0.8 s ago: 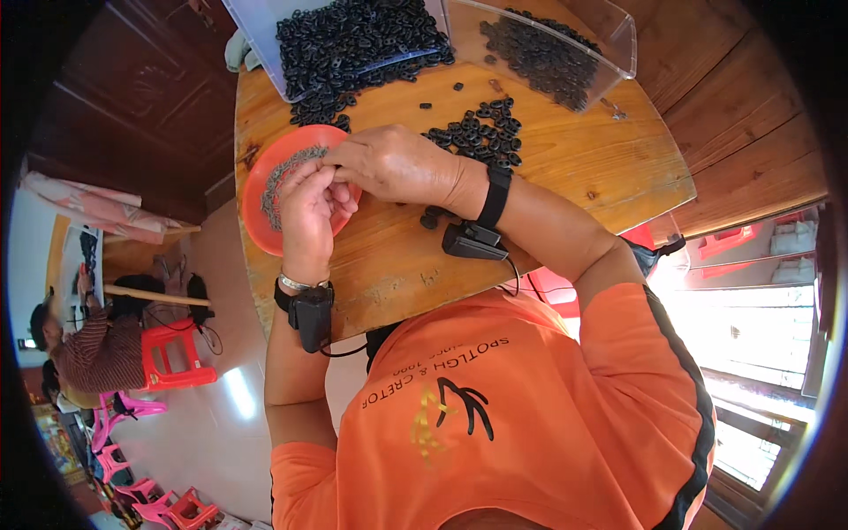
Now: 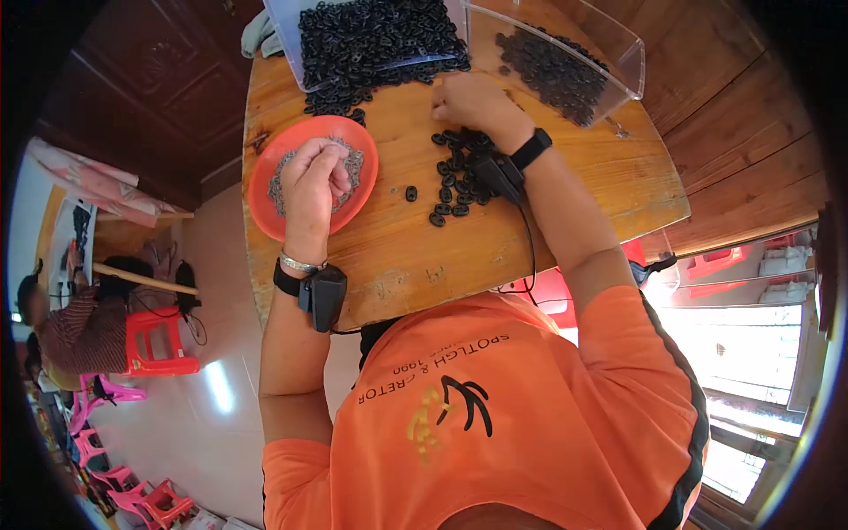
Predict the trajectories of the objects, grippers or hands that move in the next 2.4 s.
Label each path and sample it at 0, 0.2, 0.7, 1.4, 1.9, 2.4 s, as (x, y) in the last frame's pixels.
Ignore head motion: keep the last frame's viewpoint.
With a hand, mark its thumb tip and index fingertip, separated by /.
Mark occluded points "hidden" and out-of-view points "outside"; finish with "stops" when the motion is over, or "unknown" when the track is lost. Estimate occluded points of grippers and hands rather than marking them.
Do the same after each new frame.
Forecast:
black oval plastic buckle: (382, 121) (367, 126) (331, 139) (283, 143) (301, 141) (310, 142)
left hand: (331, 147)/(346, 154) (333, 144)/(346, 153) (341, 146)/(346, 157) (283, 142)/(291, 153) (292, 143)/(300, 153) (308, 146)/(316, 154)
right hand: (444, 108)/(445, 104) (438, 103)/(437, 96) (336, 137)/(334, 134) (343, 156)/(345, 150) (321, 139)/(324, 143) (320, 121)/(316, 127)

